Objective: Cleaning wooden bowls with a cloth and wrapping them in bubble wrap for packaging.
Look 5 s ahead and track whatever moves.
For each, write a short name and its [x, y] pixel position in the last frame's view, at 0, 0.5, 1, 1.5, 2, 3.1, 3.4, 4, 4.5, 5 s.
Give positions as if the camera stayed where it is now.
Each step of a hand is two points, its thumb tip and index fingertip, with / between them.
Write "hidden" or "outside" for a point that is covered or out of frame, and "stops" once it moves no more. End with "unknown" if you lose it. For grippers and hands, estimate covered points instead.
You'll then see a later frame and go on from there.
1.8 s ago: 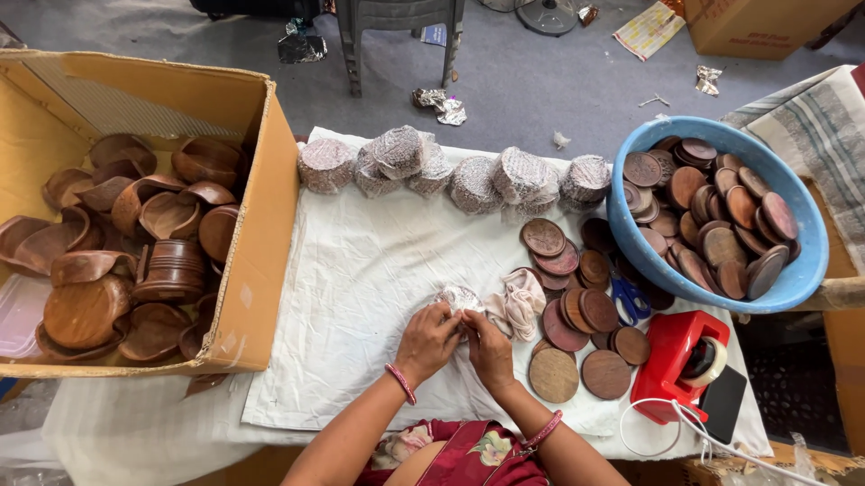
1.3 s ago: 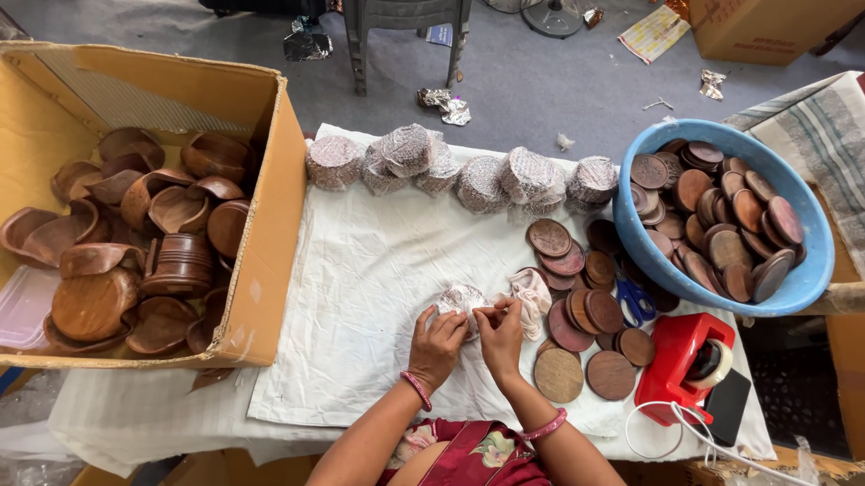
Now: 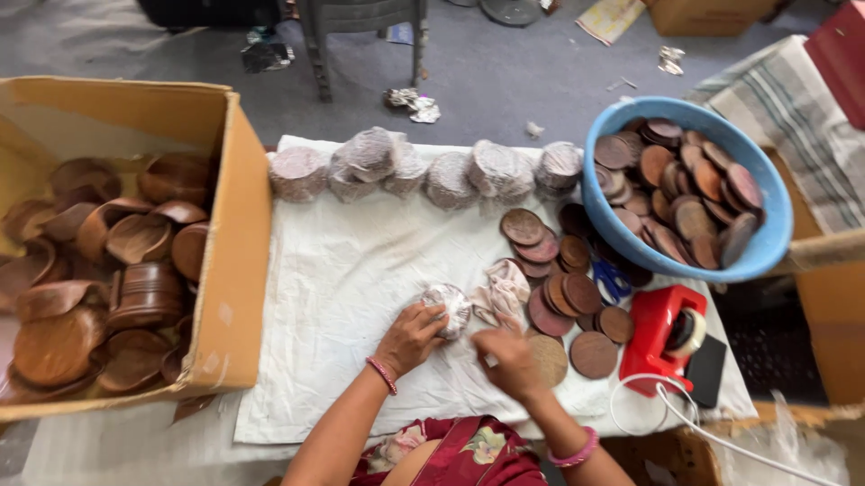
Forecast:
right hand: [488, 345]/[480, 330] [685, 364]/[685, 370] [693, 371]/[685, 369] [668, 387]/[664, 390] [499, 332]/[498, 341] [452, 309]/[462, 320] [449, 312]/[463, 325] [473, 329]/[495, 333] [695, 362]/[684, 371] [688, 379]/[682, 379]

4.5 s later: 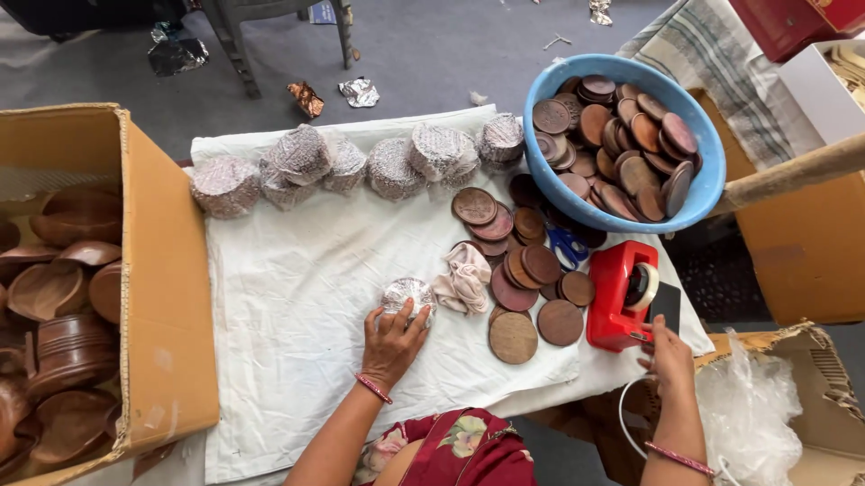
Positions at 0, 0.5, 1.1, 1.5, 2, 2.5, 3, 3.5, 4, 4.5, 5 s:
bubble-wrapped wooden bowl: [408, 301] [407, 302] [405, 309] [400, 306] [398, 288] [389, 284] [389, 277] [382, 282] [375, 275] stops
left hand: [423, 330]/[427, 307] [423, 331]/[426, 307] [418, 340]/[415, 302] [402, 344]/[379, 268] [410, 320]/[371, 276] [399, 309]/[388, 307] [398, 305]/[381, 288] [396, 300]/[362, 283] [384, 299]/[376, 298] [384, 297]/[369, 298] [383, 300]/[368, 289]
right hand: [656, 316]/[647, 326] [652, 334]/[646, 334] [614, 338]/[616, 341] [410, 335]/[434, 270] [424, 294]/[428, 244] [406, 306]/[391, 265] [398, 295]/[407, 244] [397, 298]/[371, 261] [395, 301]/[392, 282] [376, 284]/[385, 292] [379, 290]/[395, 286]

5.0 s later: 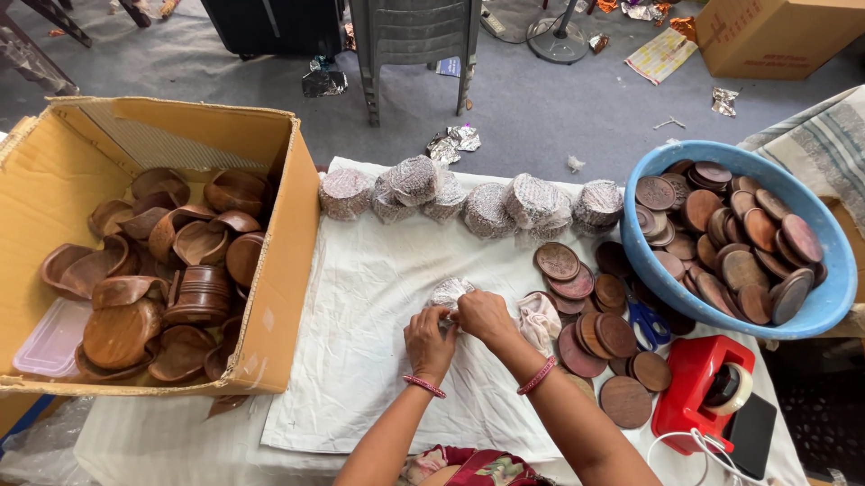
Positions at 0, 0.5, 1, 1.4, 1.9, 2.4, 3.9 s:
bubble-wrapped wooden bowl: [451, 298] [455, 299] [458, 301] [471, 303] [469, 302] [466, 302] [459, 303]
left hand: [456, 325]/[446, 311] [457, 325]/[454, 312] [465, 328]/[463, 312] [476, 323]/[454, 281] [475, 324]/[455, 288] [474, 325]/[452, 289] [444, 308]/[446, 289]
right hand: [454, 316]/[469, 316] [476, 308]/[495, 321] [761, 404]/[745, 417] [736, 425]/[726, 427] [747, 439]/[738, 434] [723, 446]/[723, 443] [454, 298]/[471, 282]

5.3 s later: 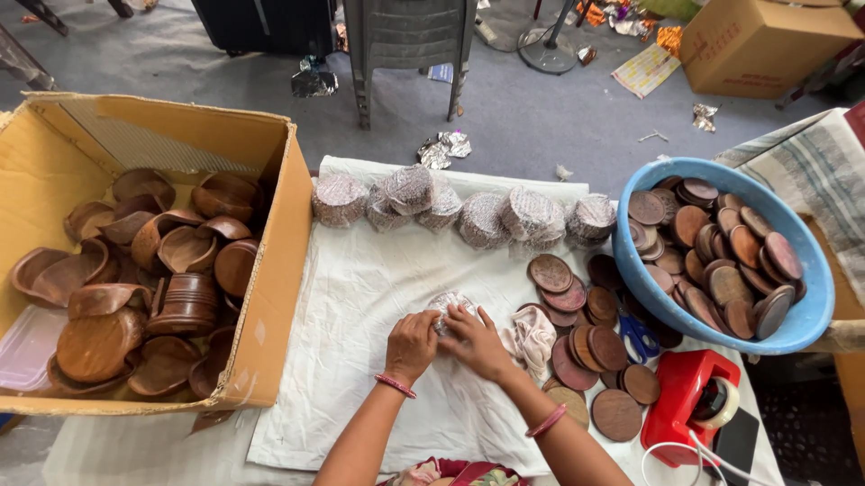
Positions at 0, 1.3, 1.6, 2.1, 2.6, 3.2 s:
bubble-wrapped wooden bowl: [450, 315] [447, 323] [448, 289] [469, 182] [476, 182] [478, 195]
left hand: [434, 326]/[437, 310] [428, 312]/[424, 312] [390, 318]/[387, 319] [392, 325]/[391, 324] [392, 324]/[391, 323] [235, 254]/[228, 255]
right hand: [447, 338]/[452, 309] [439, 346]/[470, 292] [449, 319]/[462, 257] [483, 221]/[466, 159] [481, 222]/[479, 162] [424, 369]/[419, 356]

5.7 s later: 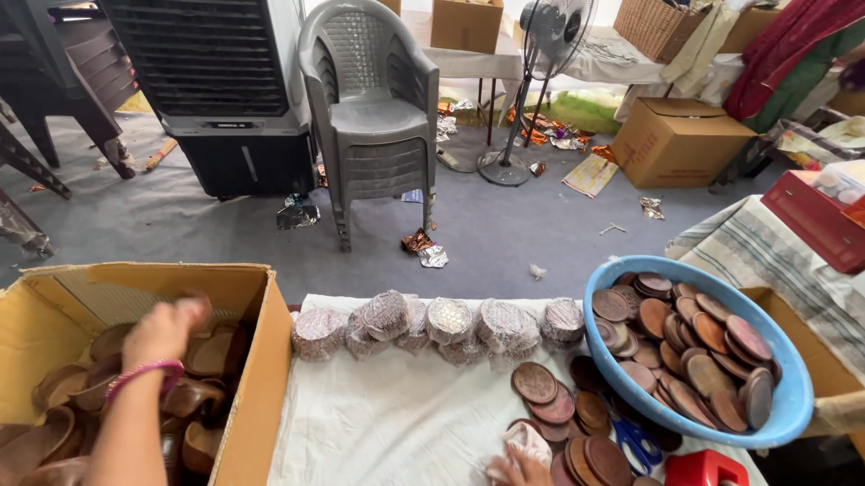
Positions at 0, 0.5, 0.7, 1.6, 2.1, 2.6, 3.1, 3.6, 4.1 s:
pale pink cleaning cloth: [524, 447] [538, 467] [537, 469] [470, 463] [475, 464] [481, 464] [488, 464] [455, 465] [472, 458]
round brown wooden bowl: [189, 311] [440, 378] [460, 434] [447, 471] [446, 475] [442, 481] [444, 480] [448, 477] outside
left hand: [188, 307]/[177, 317] [397, 348]/[420, 346] [416, 404]/[446, 410] [415, 436]/[449, 441] [417, 435]/[444, 438] [425, 443]/[445, 442] [424, 449]/[439, 450] [414, 452]/[437, 452] [416, 454]/[440, 449]
right hand: [501, 472]/[505, 447] outside/[519, 478] outside [454, 436]/[464, 414] [447, 429]/[464, 397] [442, 460]/[451, 427] [457, 468]/[455, 438] [442, 455]/[451, 426] [436, 471]/[430, 442]

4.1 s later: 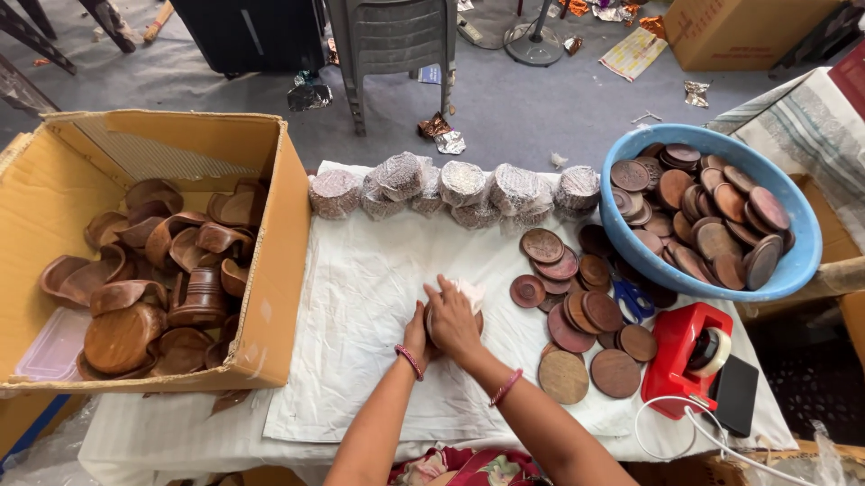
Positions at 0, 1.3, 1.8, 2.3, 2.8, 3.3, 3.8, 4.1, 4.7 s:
pale pink cleaning cloth: [468, 297] hidden hidden hidden [520, 322] [491, 290] [499, 302] [474, 315] [495, 269]
round brown wooden bowl: [450, 324] [453, 317] [457, 317] [456, 314] [457, 314] [456, 314] [452, 317] [438, 325] [468, 327]
left hand: [418, 299]/[440, 298] [433, 300]/[442, 308] [436, 302]/[443, 308] [435, 299]/[444, 306] [435, 299]/[441, 306] [434, 299]/[441, 306] [432, 300]/[443, 301] [419, 293]/[448, 293] [451, 259]/[482, 272]
right hand: [436, 309]/[430, 285] [457, 313]/[458, 303] [518, 277]/[521, 273] [460, 308]/[467, 302] [529, 283]/[531, 286] [481, 282]/[509, 260] [443, 279]/[466, 254] [429, 324]/[433, 302] [462, 279]/[471, 271]

